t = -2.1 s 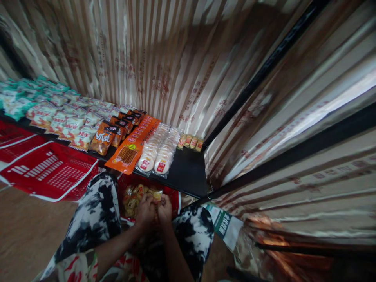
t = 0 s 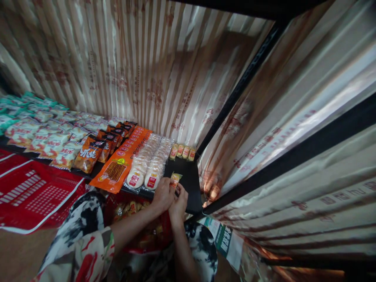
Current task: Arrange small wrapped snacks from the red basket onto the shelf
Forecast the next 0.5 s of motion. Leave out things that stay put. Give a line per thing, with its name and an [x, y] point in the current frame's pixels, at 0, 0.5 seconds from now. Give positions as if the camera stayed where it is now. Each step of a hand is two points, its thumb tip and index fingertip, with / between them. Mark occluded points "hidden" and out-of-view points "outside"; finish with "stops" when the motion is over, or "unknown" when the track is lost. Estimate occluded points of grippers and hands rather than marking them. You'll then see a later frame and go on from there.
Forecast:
small yellow wrapped snack with red label: [175, 182] [178, 170]
left hand: [172, 186]/[175, 185] [177, 174]/[179, 174]
right hand: [173, 190]/[176, 184] [179, 176]/[179, 174]

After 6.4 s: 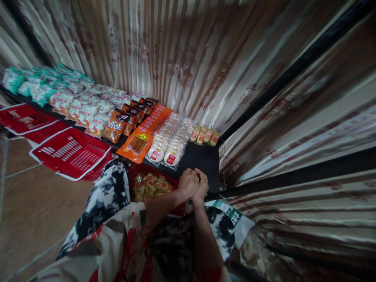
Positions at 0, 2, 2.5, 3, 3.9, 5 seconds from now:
small yellow wrapped snack with red label: hidden hidden hidden hidden [158, 187] [172, 183]
left hand: [196, 178]/[199, 178] [153, 191]/[154, 186] [153, 189]/[154, 186] [157, 189]/[157, 189] [160, 192]/[157, 186] [174, 187]/[171, 181]

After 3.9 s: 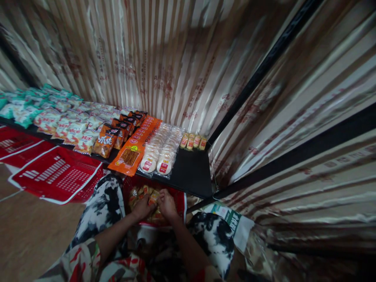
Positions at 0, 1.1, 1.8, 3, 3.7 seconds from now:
small yellow wrapped snack with red label: [153, 199] [166, 192] [181, 177] [189, 168] [195, 162]
left hand: [155, 203]/[152, 198] [168, 196]/[165, 190] [183, 180]/[179, 175] [186, 171]/[185, 170] [194, 164]/[193, 164]
right hand: [161, 199]/[158, 194] [173, 189]/[173, 188] [186, 181]/[187, 175] [190, 174]/[191, 170] [195, 168]/[197, 162]

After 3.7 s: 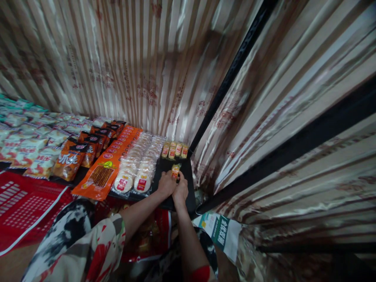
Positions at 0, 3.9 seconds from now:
small yellow wrapped snack with red label: [175, 172] [179, 153]
left hand: [173, 176]/[173, 175] [184, 170]/[184, 164]
right hand: [176, 180]/[178, 172] [176, 168]/[175, 162]

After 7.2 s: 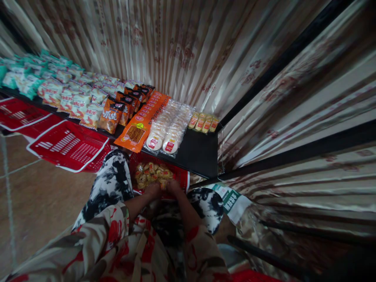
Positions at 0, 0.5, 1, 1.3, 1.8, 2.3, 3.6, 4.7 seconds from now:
small yellow wrapped snack with red label: hidden [165, 182] [167, 180] [167, 182] [170, 181] [177, 176] [194, 159] [205, 141]
left hand: [162, 191]/[159, 185] [161, 186]/[160, 180] [163, 186]/[164, 179] [164, 187]/[165, 180] [166, 187]/[166, 178] [172, 181]/[173, 177] [188, 166]/[190, 160] [202, 146]/[202, 149]

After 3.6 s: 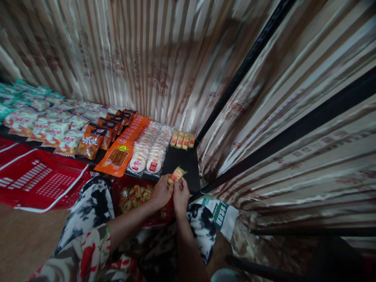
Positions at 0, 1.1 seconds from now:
small yellow wrapped snack with red label: [176, 175] [184, 157]
left hand: [171, 184]/[173, 177] [182, 162]/[183, 164]
right hand: [177, 180]/[178, 176] [187, 161]/[187, 159]

